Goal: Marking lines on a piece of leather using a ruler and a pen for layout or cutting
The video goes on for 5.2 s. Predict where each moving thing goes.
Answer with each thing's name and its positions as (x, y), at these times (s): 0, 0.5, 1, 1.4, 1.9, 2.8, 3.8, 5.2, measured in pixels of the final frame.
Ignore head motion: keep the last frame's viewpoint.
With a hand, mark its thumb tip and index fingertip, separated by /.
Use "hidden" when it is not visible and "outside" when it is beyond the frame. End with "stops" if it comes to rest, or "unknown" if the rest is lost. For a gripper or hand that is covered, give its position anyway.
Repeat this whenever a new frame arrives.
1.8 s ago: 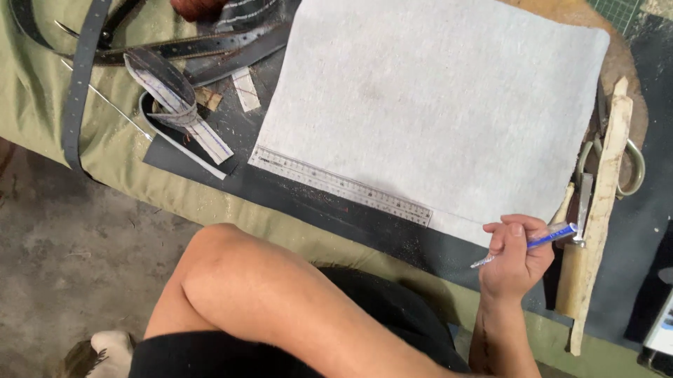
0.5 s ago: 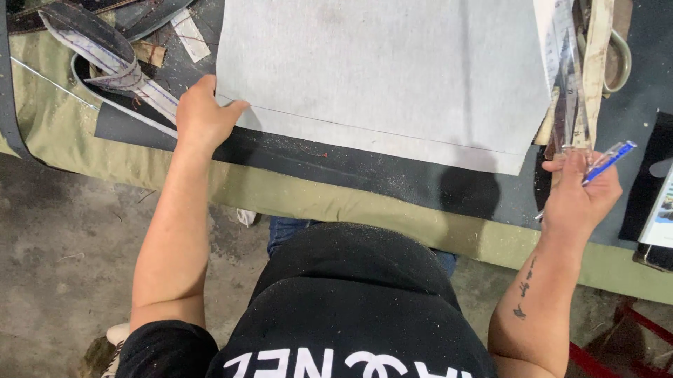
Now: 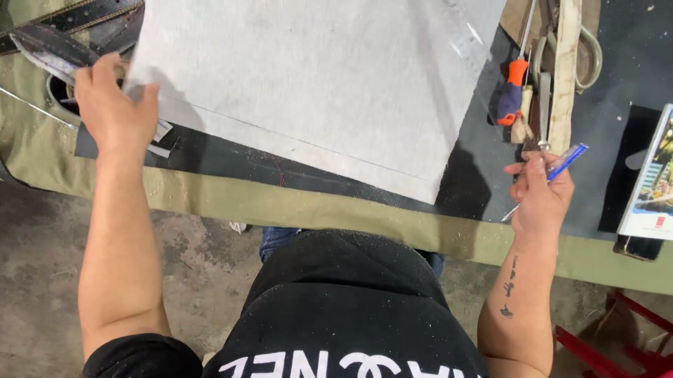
white-backed leather sheet: (310, 73) (317, 57) (315, 59) (319, 57) (321, 61) (327, 71) stops
clear plastic ruler: (489, 73) (417, 75) (417, 79) (414, 74) (424, 66) (366, 126) (365, 130) (366, 124)
blue ballpoint pen: (547, 181) (506, 165) (500, 163) (497, 162) (500, 160) (564, 157) (479, 146) (484, 147)
left hand: (153, 86)/(116, 58) outside outside outside unknown
right hand: (536, 155)/(527, 160) (489, 149)/(484, 152) (475, 152)/(479, 143) (468, 152)/(479, 139) (479, 148)/(485, 137) (593, 156)/(555, 127) (449, 157)/(464, 139) (453, 158)/(468, 143)

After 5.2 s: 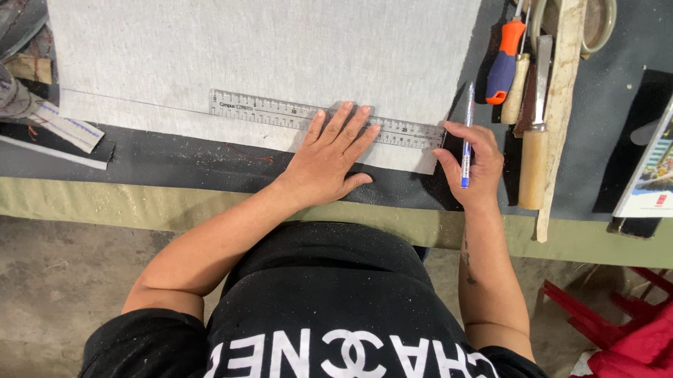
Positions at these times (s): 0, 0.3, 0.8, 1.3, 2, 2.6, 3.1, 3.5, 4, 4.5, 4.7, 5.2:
left hand: (370, 182)/(377, 127) (371, 181)/(380, 129) (370, 178)/(374, 126) (372, 178)/(371, 122) (371, 179)/(370, 125) (371, 180)/(371, 125) (370, 180)/(376, 128) (371, 179)/(379, 135) (370, 178)/(379, 134) (371, 178)/(382, 135) (380, 183)/(394, 140) (393, 187)/(397, 140)

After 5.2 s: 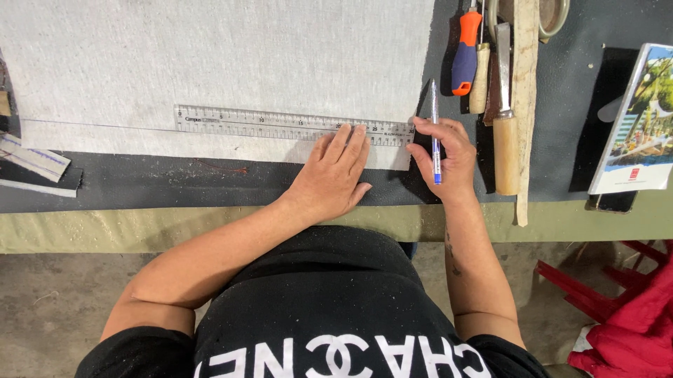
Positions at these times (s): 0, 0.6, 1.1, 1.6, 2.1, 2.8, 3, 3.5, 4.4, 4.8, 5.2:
blue ballpoint pen: (435, 132) (435, 132) (434, 132) (435, 133) (435, 135) (436, 131) (437, 132) (437, 132) (439, 131) (449, 113) (408, 97)
right hand: (408, 143)/(418, 129) (405, 147)/(419, 127) (406, 143)/(418, 127) (406, 144)/(418, 127) (406, 145)/(418, 127) (406, 145)/(419, 128) (407, 145)/(419, 127) (407, 145)/(419, 128) (415, 140)/(422, 126) (445, 101)/(429, 103) (382, 99)/(397, 95)

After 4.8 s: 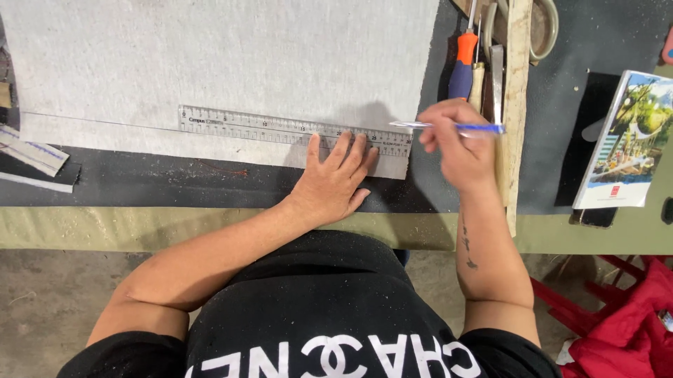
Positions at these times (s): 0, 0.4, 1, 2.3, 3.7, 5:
blue ballpoint pen: (447, 126) (408, 109) (395, 111) (395, 112) (448, 126) (384, 116)
right hand: (443, 115)/(427, 116) (384, 109)/(399, 106) (372, 107)/(379, 110) (371, 108)/(377, 112) (418, 121)/(430, 126) (360, 117)/(368, 117)

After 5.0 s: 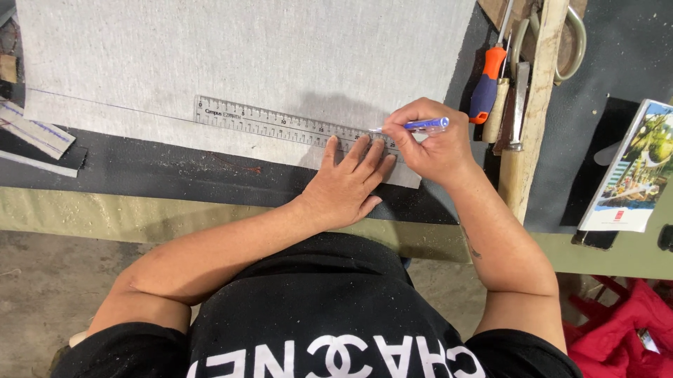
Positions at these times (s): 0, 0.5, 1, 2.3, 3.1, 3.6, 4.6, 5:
clear plastic ruler: (310, 129) (310, 129) (309, 129) (313, 128) (312, 124) (313, 124) (298, 135) (223, 118)
blue ballpoint pen: (412, 126) (361, 109) (362, 109) (285, 93) (148, 74) (143, 72) (393, 141) (320, 119)
left hand: (378, 199)/(392, 158) (377, 200)/(391, 160) (378, 198)/(390, 158) (375, 199)/(388, 159) (380, 204)/(386, 168) (380, 203)/(381, 171) (342, 215)/(347, 169) (283, 191)/(275, 139)
right hand: (388, 125)/(396, 126) (332, 109)/(346, 113) (333, 114)/(344, 117) (277, 114)/(294, 108) (146, 97)/(159, 81) (137, 95)/(150, 81) (364, 167)/(370, 149) (305, 148)/(298, 133)

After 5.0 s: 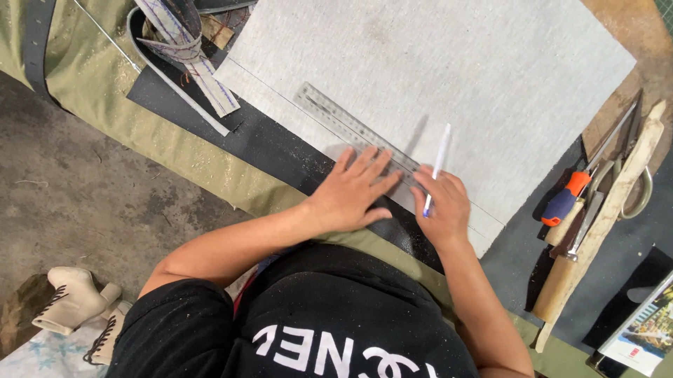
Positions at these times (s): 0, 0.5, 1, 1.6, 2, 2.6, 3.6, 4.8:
clear plastic ruler: (363, 140) (314, 107) (302, 92) stops
blue ballpoint pen: (437, 171) (430, 165) (411, 141) (403, 139) stops
left hand: (394, 216)/(398, 172) (334, 160)/(321, 114) (309, 128)/(303, 88) (307, 123)/(301, 86) (308, 124)/(302, 89) (309, 124)/(303, 91) (309, 122)/(302, 91) (315, 131)/(304, 95)
right hand: (411, 188)/(414, 175) (400, 182)/(407, 169) (380, 162)/(387, 149) (369, 159)/(378, 147) stops

